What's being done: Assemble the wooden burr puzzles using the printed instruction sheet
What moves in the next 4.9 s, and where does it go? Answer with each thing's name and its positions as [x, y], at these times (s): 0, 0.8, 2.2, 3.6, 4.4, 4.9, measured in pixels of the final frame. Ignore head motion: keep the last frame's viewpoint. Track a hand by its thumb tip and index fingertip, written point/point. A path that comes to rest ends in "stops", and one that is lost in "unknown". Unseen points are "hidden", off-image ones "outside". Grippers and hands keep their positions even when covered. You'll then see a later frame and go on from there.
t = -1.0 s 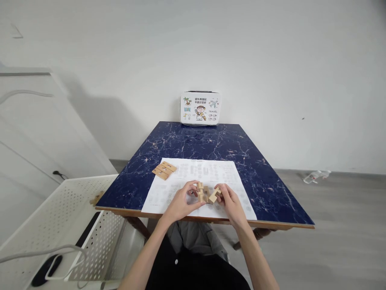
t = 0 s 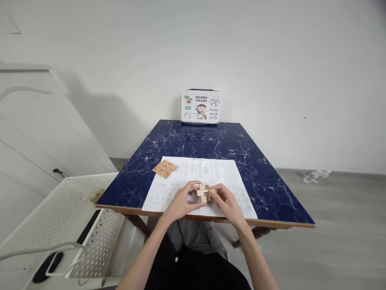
small light wooden burr puzzle: [203, 193] [204, 191] [199, 188] [204, 191] [204, 196] [202, 205]
left hand: [205, 205]/[202, 184] [203, 200]/[201, 183] [191, 182]/[187, 177] [200, 190]/[205, 181] [209, 208]/[206, 184] [206, 219]/[207, 191]
right hand: [211, 192]/[210, 193] [206, 197]/[208, 197] [209, 201]/[212, 187] [211, 193]/[204, 186] [211, 194]/[205, 189] [207, 198]/[211, 212]

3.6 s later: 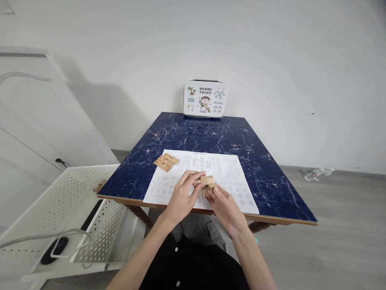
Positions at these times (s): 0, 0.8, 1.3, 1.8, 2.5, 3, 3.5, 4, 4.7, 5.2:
small light wooden burr puzzle: [207, 185] [206, 190] [204, 199] [239, 165] [241, 159] stops
left hand: [203, 184]/[208, 174] [211, 202]/[209, 178] [208, 213]/[209, 185] [179, 180]/[180, 177] [175, 178]/[176, 180] stops
right hand: [214, 187]/[206, 179] [213, 188]/[207, 183] [210, 192]/[212, 206] [243, 165]/[240, 175] [228, 183]/[230, 190] stops

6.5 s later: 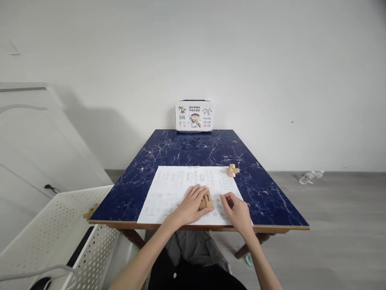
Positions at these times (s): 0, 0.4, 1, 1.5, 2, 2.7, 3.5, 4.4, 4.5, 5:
flat slotted wooden piece: [182, 197] [195, 203] [190, 202] [190, 199] [190, 196] [205, 194] [201, 196] stops
flat slotted wooden piece: [209, 200] [211, 202] [209, 201] [213, 193] [212, 191] [212, 188] [209, 191] stops
left hand: [213, 211]/[211, 189] [204, 220]/[199, 189] [197, 210]/[193, 192] [192, 202]/[188, 201] [189, 197]/[189, 202] [201, 195]/[200, 206] [200, 196]/[198, 208] [200, 198]/[199, 193] [199, 198]/[199, 193] [199, 199]/[195, 198]
right hand: [222, 196]/[223, 204] [221, 196]/[223, 203] [210, 202]/[214, 202] [211, 195]/[216, 200] [212, 194]/[214, 198] [213, 196]/[210, 192] [212, 199]/[207, 186] stops

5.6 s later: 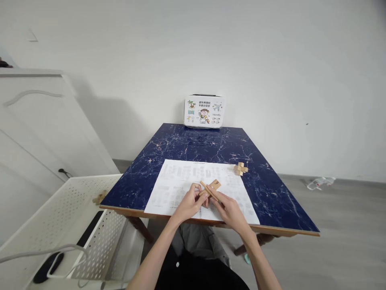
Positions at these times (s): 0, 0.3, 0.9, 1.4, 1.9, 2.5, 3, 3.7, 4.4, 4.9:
flat slotted wooden piece: [210, 188] [210, 189] [207, 184] [202, 182] [200, 177] [198, 177] [204, 182] stops
flat notched wooden piece: [206, 202] [206, 202] [206, 202] [205, 200] [214, 189] [207, 187] [205, 189] stops
flat slotted wooden piece: [209, 191] [209, 192] [205, 188] [201, 185] [199, 182] [197, 181] [200, 185] [202, 186] stops
left hand: [208, 193]/[202, 194] [209, 194]/[207, 194] [205, 191]/[207, 191] [200, 187]/[202, 189] [198, 184]/[200, 189] [196, 184]/[198, 189] [200, 189]/[200, 190] [201, 190]/[201, 190] [202, 191]/[198, 181] [202, 191]/[199, 182]
right hand: [213, 200]/[206, 186] [213, 200]/[206, 186] [214, 201]/[210, 186] [206, 205]/[209, 185] [214, 197]/[218, 182] [209, 191]/[209, 181] [206, 194]/[209, 182] [206, 195]/[209, 183] stops

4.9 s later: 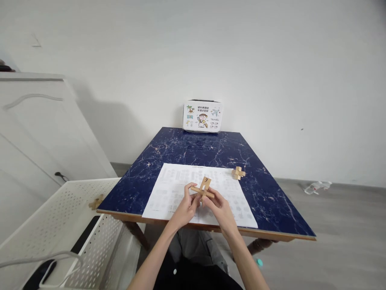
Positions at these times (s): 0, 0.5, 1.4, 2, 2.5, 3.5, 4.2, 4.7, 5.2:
flat slotted wooden piece: [204, 187] [205, 188] [222, 185] [242, 181] stops
flat notched wooden piece: [204, 194] [203, 194] [222, 188] [241, 180] stops
flat slotted wooden piece: [201, 192] [201, 191] [220, 186] [246, 181] stops
left hand: [201, 195]/[198, 187] [203, 197]/[198, 180] [203, 197]/[195, 179] [204, 197]/[201, 183] stops
right hand: [204, 196]/[204, 187] [203, 197]/[204, 190] [220, 193]/[227, 179] [240, 192]/[255, 183] [227, 194]/[227, 192] [231, 192]/[232, 189] [231, 193]/[230, 190] [227, 192]/[226, 188] [222, 182]/[231, 170]

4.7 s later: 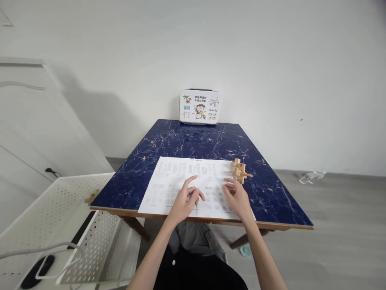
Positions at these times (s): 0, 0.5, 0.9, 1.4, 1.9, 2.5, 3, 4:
small light wooden burr puzzle: [236, 164] [236, 164] [236, 166] [214, 182] [202, 191] [201, 190] [203, 190] [202, 194]
left hand: [200, 190]/[198, 177] [200, 190]/[198, 177] [200, 190]/[199, 178] [200, 190]/[199, 179] [202, 193]/[202, 182] [206, 199]/[202, 180] [209, 200]/[202, 181] [210, 205]/[206, 186]
right hand: [224, 186]/[224, 181] [219, 175]/[229, 162] [223, 169]/[235, 159] [217, 183]/[223, 188] [206, 198]/[208, 195] [208, 192]/[205, 187] [210, 192]/[209, 188] [206, 195]/[206, 193]

